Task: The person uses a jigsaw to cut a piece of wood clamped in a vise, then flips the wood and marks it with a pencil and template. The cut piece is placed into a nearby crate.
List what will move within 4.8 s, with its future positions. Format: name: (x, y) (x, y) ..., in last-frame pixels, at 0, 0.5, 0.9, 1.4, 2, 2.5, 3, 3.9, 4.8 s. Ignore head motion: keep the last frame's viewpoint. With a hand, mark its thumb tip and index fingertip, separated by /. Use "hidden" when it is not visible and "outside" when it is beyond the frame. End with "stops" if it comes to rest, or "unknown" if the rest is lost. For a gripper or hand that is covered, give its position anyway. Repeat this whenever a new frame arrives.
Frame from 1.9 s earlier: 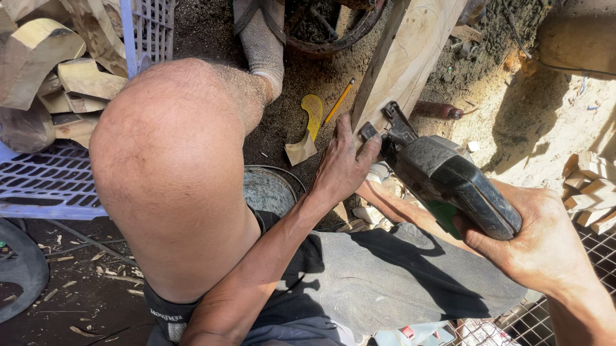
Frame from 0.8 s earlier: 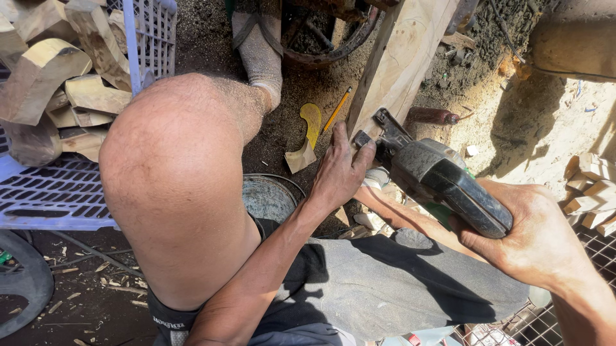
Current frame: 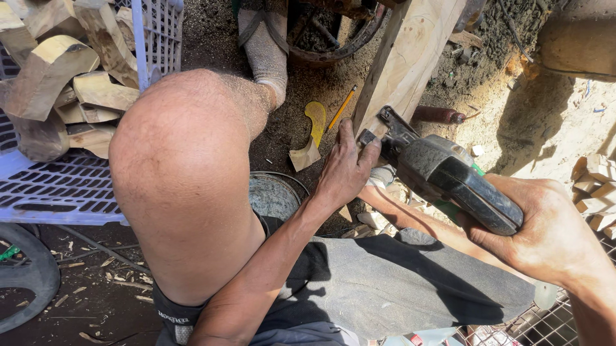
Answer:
green and black jigsaw: (445, 176) (444, 179) (442, 181) (440, 182) (438, 186) (441, 182) (441, 181) (433, 184) (427, 187)
right hand: (472, 231)/(473, 207) (466, 234)/(471, 194) (462, 236)/(464, 204) (459, 235)/(462, 197) (452, 235)/(455, 218) (460, 232)/(463, 204) (461, 234)/(463, 214) (446, 234)/(452, 218) (438, 234)/(437, 220)

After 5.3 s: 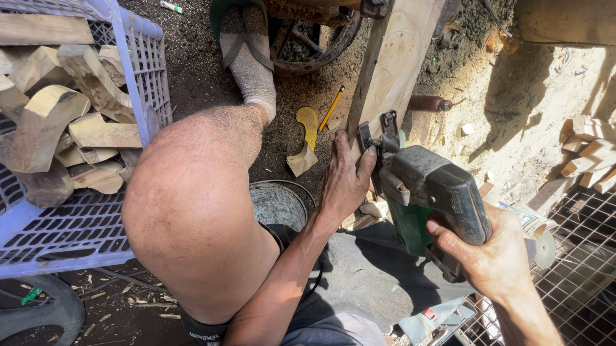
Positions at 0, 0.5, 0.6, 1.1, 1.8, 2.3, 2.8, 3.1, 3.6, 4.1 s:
right hand: (438, 235)/(437, 214) (428, 230)/(437, 222) (428, 231)/(438, 223) (426, 228)/(437, 232) (424, 227)/(440, 232) (423, 228)/(437, 232) (423, 228)/(436, 231) (424, 228)/(436, 228) (424, 229)/(438, 232) (412, 226)/(413, 214)

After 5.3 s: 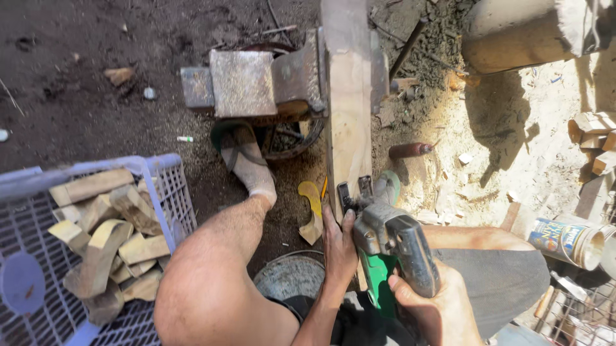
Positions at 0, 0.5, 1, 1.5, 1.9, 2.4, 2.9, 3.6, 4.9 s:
right hand: (394, 283)/(400, 275) (396, 284)/(405, 280) (398, 287)/(404, 281) (396, 284)/(399, 274) (396, 286)/(402, 275) (401, 287)/(408, 281) (400, 287)/(406, 277) (401, 285)/(405, 277) (407, 288)/(411, 278)

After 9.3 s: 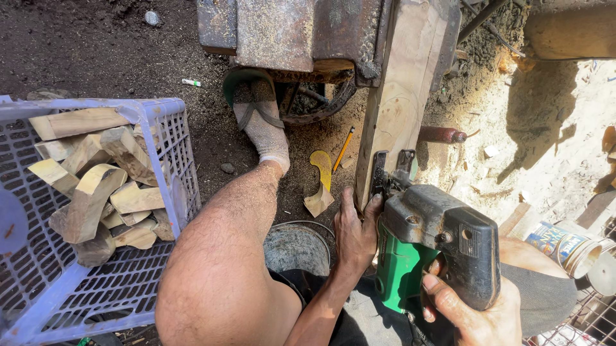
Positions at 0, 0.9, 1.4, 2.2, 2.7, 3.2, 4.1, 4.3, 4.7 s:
right hand: (429, 284)/(435, 273) (431, 282)/(437, 268) (431, 281)/(438, 268) (436, 280)/(441, 266) (435, 280)/(440, 265) (435, 280)/(439, 264) (435, 277)/(440, 262) stops

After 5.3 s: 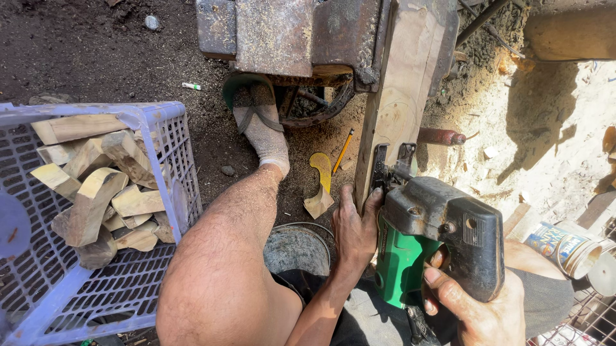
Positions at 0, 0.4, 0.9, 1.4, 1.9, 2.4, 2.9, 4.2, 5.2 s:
green and black jigsaw: (430, 225) (431, 224) (432, 224) (431, 223) (432, 222) (433, 220) (433, 219) (433, 215) (434, 213)
right hand: (435, 278)/(440, 262) (436, 272)/(437, 257) (434, 273)/(437, 261) (435, 274)/(442, 260) (436, 272)/(440, 255) (437, 273)/(440, 257) (439, 273)/(441, 258) (436, 267)/(441, 253) (437, 266)/(445, 250)

